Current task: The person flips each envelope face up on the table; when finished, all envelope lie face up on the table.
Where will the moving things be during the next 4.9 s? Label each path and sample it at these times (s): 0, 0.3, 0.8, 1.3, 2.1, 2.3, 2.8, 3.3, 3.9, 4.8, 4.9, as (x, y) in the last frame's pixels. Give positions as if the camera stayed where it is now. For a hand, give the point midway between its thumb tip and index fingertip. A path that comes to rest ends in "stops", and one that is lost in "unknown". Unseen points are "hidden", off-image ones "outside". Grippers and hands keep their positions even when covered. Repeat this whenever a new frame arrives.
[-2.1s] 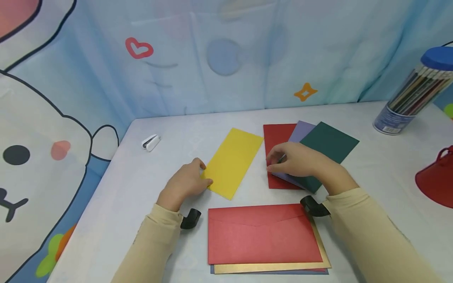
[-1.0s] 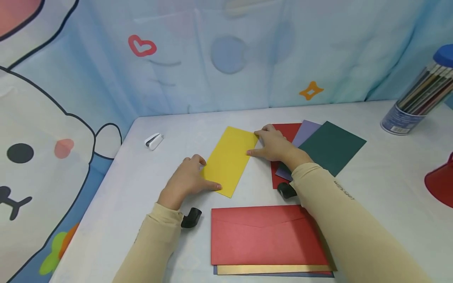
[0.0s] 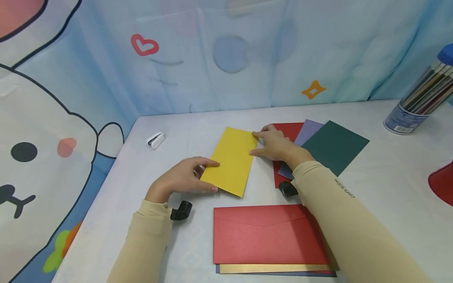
yellow envelope: (231, 161) (233, 154) (219, 146) (220, 134) (271, 188) (272, 203) (270, 229) (271, 234) (272, 237) stops
left hand: (231, 177) (231, 171) (214, 144) (197, 129) (250, 176) (252, 188) (252, 208) (251, 214) (252, 215) (291, 169) (303, 165)
right hand: (264, 143) (264, 143) (260, 142) (266, 118) (316, 166) (318, 182) (318, 205) (319, 209) (319, 211) (328, 201) (331, 202)

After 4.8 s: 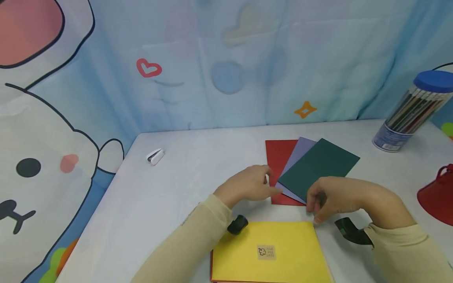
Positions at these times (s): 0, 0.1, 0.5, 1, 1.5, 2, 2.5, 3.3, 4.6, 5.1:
dark green envelope: (319, 170) (319, 170) (326, 170) (317, 166) (269, 175) (258, 173) (258, 174) (248, 149) (261, 211) (273, 242)
purple envelope: (298, 155) (298, 155) (298, 155) (321, 200) (312, 172) (306, 169) stops
left hand: (287, 183) (297, 178) (311, 175) (304, 164) (260, 178) (251, 180) (254, 185) (233, 156) (244, 202) (253, 226)
right hand: (322, 214) (325, 215) (330, 213) (327, 199) (314, 173) (294, 161) (295, 162) (293, 151) (295, 191) (302, 211)

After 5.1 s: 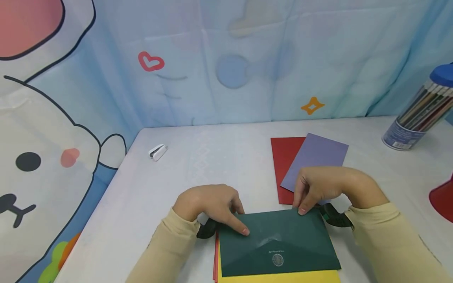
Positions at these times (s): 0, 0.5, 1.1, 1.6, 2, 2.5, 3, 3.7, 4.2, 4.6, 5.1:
dark green envelope: (277, 242) (277, 257) stops
purple envelope: (315, 164) (315, 164) (314, 170) (315, 171) (313, 169) (284, 177) (278, 175) (276, 179) (274, 180) (274, 178) (271, 157)
left hand: (257, 225) (266, 202) (269, 174) (267, 186) (267, 186) (265, 184) (264, 188) (265, 192) (267, 193) (267, 191) (256, 171)
right hand: (307, 211) (305, 187) (336, 151) (339, 153) (341, 143) (314, 148) (305, 149) (302, 158) (302, 162) (302, 161) (301, 152)

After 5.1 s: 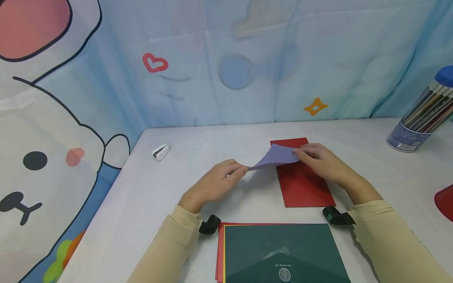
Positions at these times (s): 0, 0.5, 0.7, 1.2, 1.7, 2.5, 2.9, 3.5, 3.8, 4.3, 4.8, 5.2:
purple envelope: (274, 158) (264, 145) (261, 152) (261, 165) (265, 182) (269, 203) (270, 219) (274, 230) (279, 249) (277, 257) (269, 255) (269, 255)
red envelope: (301, 175) (301, 175) (301, 175) (301, 175) (301, 175) (301, 175) (301, 175) (301, 175) (301, 175) (301, 175) (297, 173) (283, 171)
left hand: (259, 172) (242, 147) (239, 141) (246, 155) (250, 169) (259, 183) (261, 197) (262, 201) (266, 221) (261, 227) (269, 200) (261, 179)
right hand: (304, 153) (308, 141) (305, 142) (303, 149) (307, 165) (312, 181) (312, 193) (320, 200) (321, 215) (314, 210) (314, 177) (301, 176)

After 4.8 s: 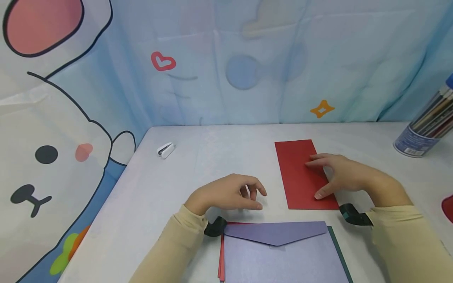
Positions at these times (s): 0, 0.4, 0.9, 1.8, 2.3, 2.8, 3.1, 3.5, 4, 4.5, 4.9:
red envelope: (304, 174) (290, 172) (268, 177) (268, 177) (268, 177) (269, 177) (268, 177) (270, 173) (270, 174) (267, 154) (267, 147)
left hand: (273, 201) (265, 180) (264, 182) (261, 185) (260, 181) (265, 185) (264, 184) (266, 176) (267, 175) (254, 162) (256, 151)
right hand: (319, 180) (305, 178) (288, 179) (293, 158) (295, 158) (297, 158) stops

